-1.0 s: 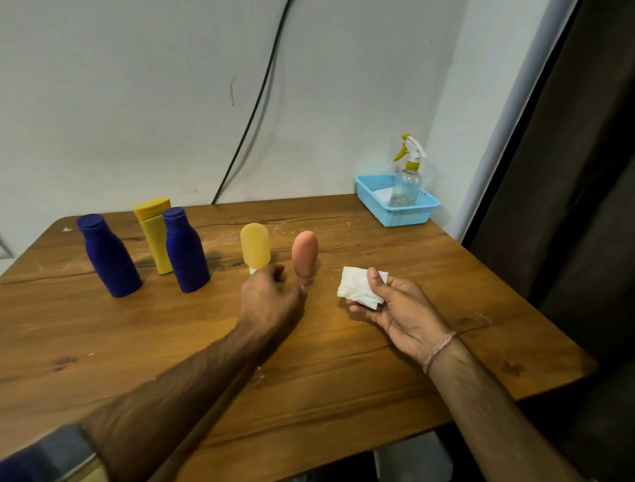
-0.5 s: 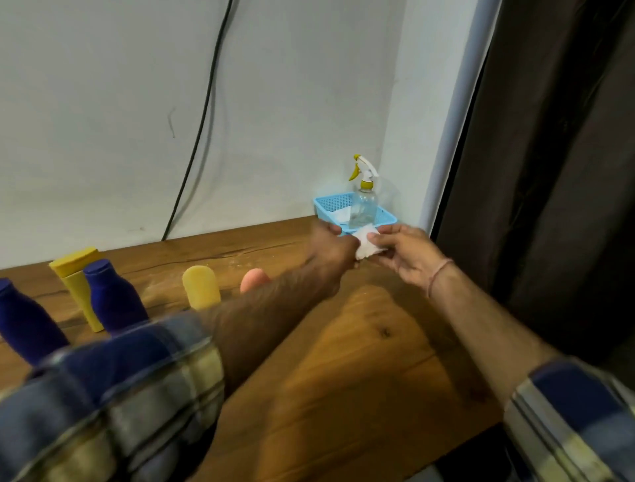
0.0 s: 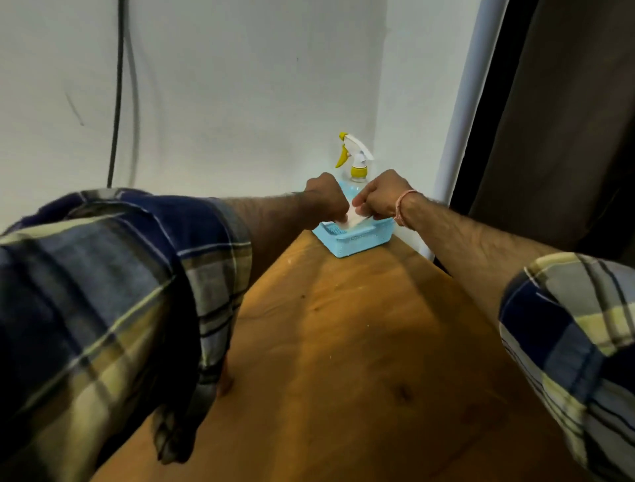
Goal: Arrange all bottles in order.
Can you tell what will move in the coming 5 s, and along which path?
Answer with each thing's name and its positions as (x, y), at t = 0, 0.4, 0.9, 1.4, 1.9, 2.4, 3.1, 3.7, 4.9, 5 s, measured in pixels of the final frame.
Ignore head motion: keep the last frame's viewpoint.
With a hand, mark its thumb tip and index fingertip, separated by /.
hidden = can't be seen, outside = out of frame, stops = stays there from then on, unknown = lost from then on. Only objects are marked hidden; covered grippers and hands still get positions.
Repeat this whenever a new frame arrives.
white folded tissue: (351, 217) (341, 214) (329, 210) stops
small pink squeeze bottle: (209, 339) (209, 339) (209, 339) (212, 346) (209, 236) (213, 216) (223, 212) (222, 213) (218, 221) (218, 221)
small yellow squeeze bottle with white cap: (115, 362) (115, 362) (115, 362) (115, 362) (114, 356) (166, 238) (200, 216) (200, 218) (189, 226) (189, 226)
left hand: (348, 219)/(339, 207) (357, 224)/(348, 215) (292, 210)/(295, 209) (103, 235)/(104, 212) (151, 369)/(86, 325) (199, 236)/(163, 246) (222, 231)/(194, 227) (214, 234)/(195, 229) (161, 396)/(148, 374) (131, 427)/(115, 412)
right hand: (358, 212)/(357, 204) (350, 226)/(354, 211) (290, 276)/(284, 247) (195, 394)/(211, 320) (192, 255)/(212, 233) (197, 227)/(219, 217) (216, 225)/(234, 214) (216, 233)/(231, 221) (149, 345)/(154, 317) (114, 370)/(124, 338)

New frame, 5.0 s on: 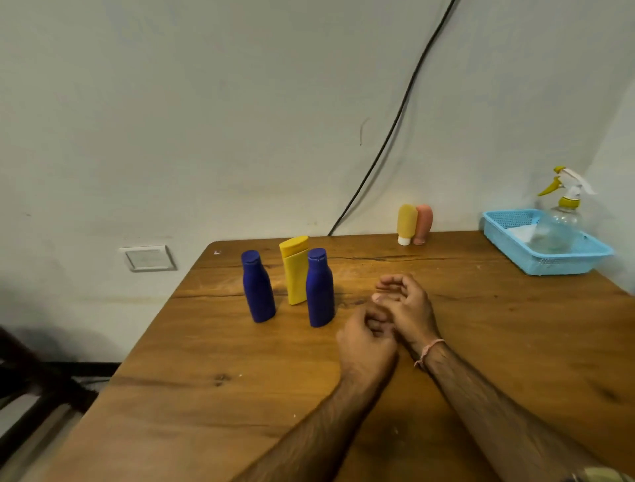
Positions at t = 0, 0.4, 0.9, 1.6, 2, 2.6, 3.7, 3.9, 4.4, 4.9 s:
dark blue bottle: (258, 287) (258, 287) (245, 257) (345, 224) (362, 220) (368, 217) stops
dark blue bottle: (319, 288) (319, 288) (359, 257) (380, 219) (382, 218) (390, 218) stops
flat yellow shampoo bottle: (296, 270) (296, 270) (296, 270) (296, 270) (296, 270) (296, 270) (296, 270) (296, 270) (296, 270) (338, 235)
left hand: (392, 333)/(388, 319) (269, 312)/(225, 294) (257, 278)/(246, 265) (345, 245)/(346, 234) (361, 242)/(362, 233) (369, 237)/(370, 226) (367, 241)/(368, 228) (345, 241)/(346, 234) (304, 313)/(298, 271) (347, 255)/(335, 238)
right hand: (374, 299)/(382, 281) (295, 324)/(338, 282) (347, 285)/(372, 259) (366, 241)/(390, 225) (368, 237)/(394, 228) (379, 233)/(401, 229) (390, 235)/(402, 235) (393, 244)/(402, 243) (401, 261)/(406, 268) (397, 263)/(401, 268)

